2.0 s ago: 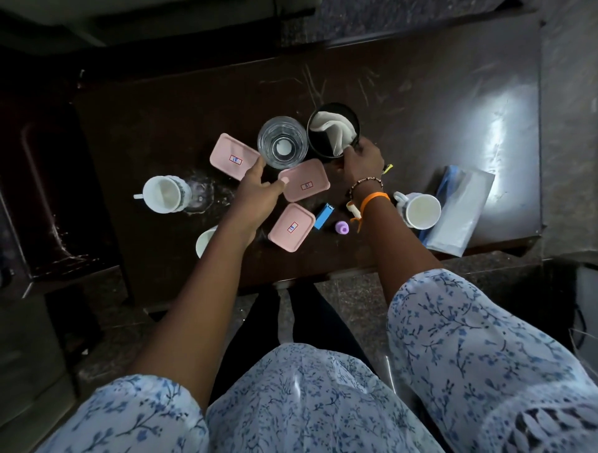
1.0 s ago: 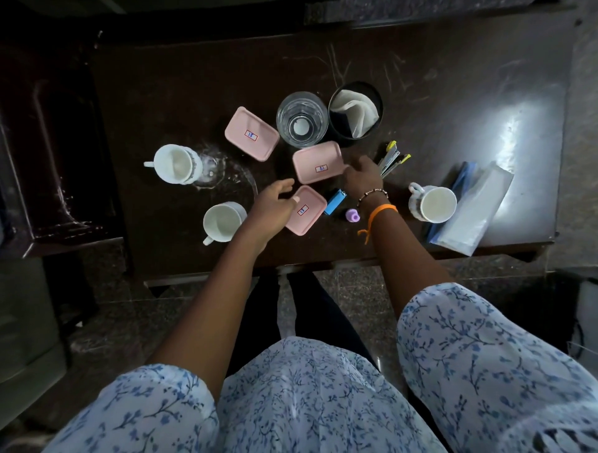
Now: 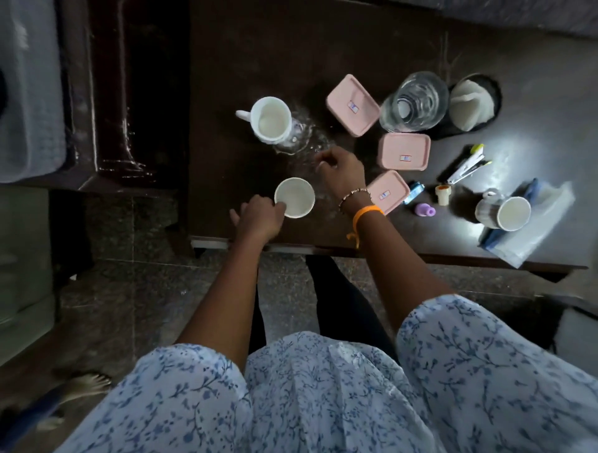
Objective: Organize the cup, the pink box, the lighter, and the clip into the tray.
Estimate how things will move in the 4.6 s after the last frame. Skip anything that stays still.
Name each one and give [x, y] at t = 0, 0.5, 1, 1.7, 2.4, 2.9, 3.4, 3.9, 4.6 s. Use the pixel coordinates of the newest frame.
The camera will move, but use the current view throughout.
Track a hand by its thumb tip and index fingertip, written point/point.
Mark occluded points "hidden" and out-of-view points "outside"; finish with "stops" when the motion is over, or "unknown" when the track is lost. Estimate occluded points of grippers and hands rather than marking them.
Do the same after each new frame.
plain white cup: [294, 198] [173, 184] outside outside stops
white mug with handle: [272, 120] [268, 119] outside outside stops
pink lidded box: [387, 191] [387, 191] [387, 191] [387, 191] [387, 191] [387, 195] [389, 202] [257, 173] outside
pink lidded box: [405, 151] [405, 151] [405, 151] [405, 151] [405, 151] [405, 151] [402, 152] [313, 131] [78, 30]
left hand: [279, 201]/[271, 212] [156, 198]/[166, 210] outside outside [301, 189]/[311, 189] [370, 190]/[366, 179] [372, 204]/[366, 200] [231, 178]/[232, 173] outside
right hand: [323, 165]/[315, 158] [272, 132]/[282, 131] outside outside [357, 195]/[347, 189] [437, 173]/[434, 168] [425, 163]/[422, 161] [332, 155]/[330, 151] [131, 59]/[114, 48]

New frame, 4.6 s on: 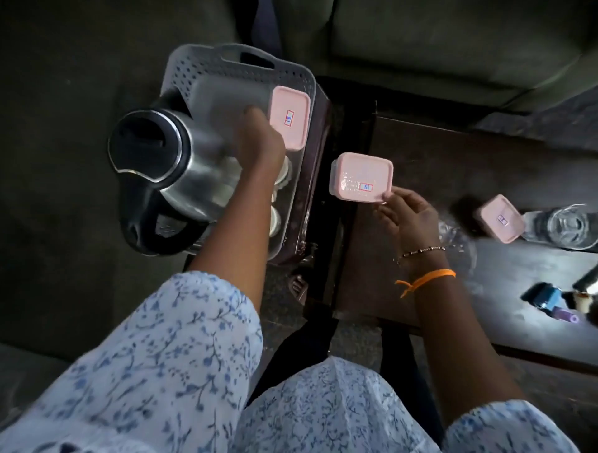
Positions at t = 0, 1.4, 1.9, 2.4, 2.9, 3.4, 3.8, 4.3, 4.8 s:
pink lidded box: [363, 177] [283, 116] stops
pink lidded box: [502, 219] [502, 219] [502, 219] [497, 224] [446, 228] [258, 77] [252, 91] [253, 97] [245, 110]
small blue stapler: [548, 297] [548, 297] [548, 297] [506, 284] [459, 269] [358, 200] [338, 117] [287, 75] [309, 101]
left hand: [257, 128]/[259, 122] [411, 208]/[417, 202] [504, 247]/[501, 246] [492, 240]/[483, 235] [430, 241]/[427, 236] [224, 95]/[221, 69] [234, 99]/[217, 82] [239, 93]/[235, 83] [287, 121]/[282, 96]
right hand: [385, 194]/[385, 190] [431, 225]/[417, 215] [548, 302]/[538, 290] [551, 297]/[566, 281] [468, 274]/[466, 261] [358, 207]/[361, 194] [336, 125]/[347, 115] [298, 83]/[299, 74] [348, 121]/[344, 118]

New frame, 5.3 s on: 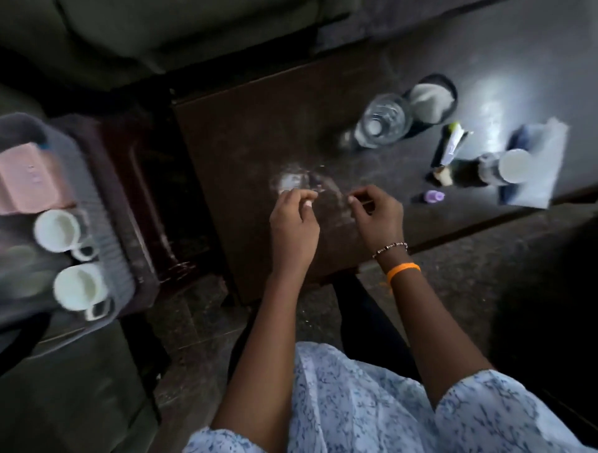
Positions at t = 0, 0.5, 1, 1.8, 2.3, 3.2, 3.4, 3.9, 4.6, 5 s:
white patterned mug: [507, 167] [507, 167] [502, 169] [304, 187] [81, 164] outside outside outside stops
small purple bottle: [434, 196] [434, 196] [425, 207] [238, 215] outside outside stops
left hand: [305, 199]/[316, 193] [442, 200]/[451, 193] [429, 205]/[435, 205] [217, 208]/[226, 210] outside outside outside [7, 227]/outside [240, 190]/[250, 180] [402, 184]/[411, 182]
right hand: [352, 198]/[349, 199] [502, 192]/[502, 180] [494, 182]/[493, 180] [306, 203]/[311, 200] [81, 191]/[95, 184] outside outside outside [268, 191]/[257, 191] [439, 189]/[428, 186]

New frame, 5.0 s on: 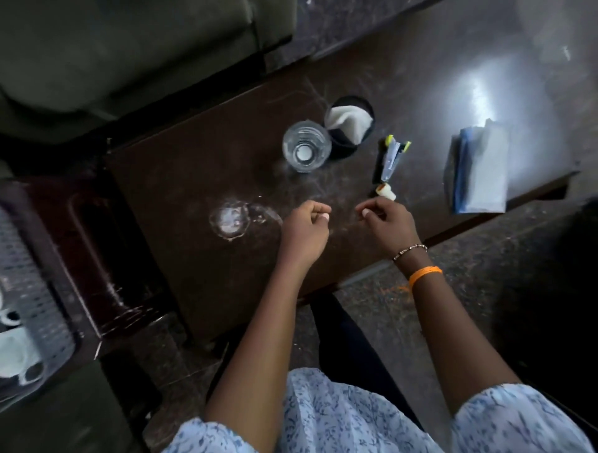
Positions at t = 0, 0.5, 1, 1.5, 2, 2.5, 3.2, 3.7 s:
yellow-tipped metal stapler: [392, 158] [393, 153] [386, 165] [280, 236] [47, 316] outside outside outside
small cream-capped bottle: [385, 191] [397, 194] [410, 214] [326, 251] [130, 290] outside outside hidden
left hand: [322, 214]/[333, 210] [385, 188]/[397, 167] [377, 183]/[379, 182] [269, 275]/[287, 268] [46, 368]/[52, 340] outside outside outside
right hand: [366, 213]/[356, 210] [398, 215]/[386, 191] [413, 220]/[407, 209] [328, 257]/[321, 249] [134, 298]/[124, 286] outside outside outside

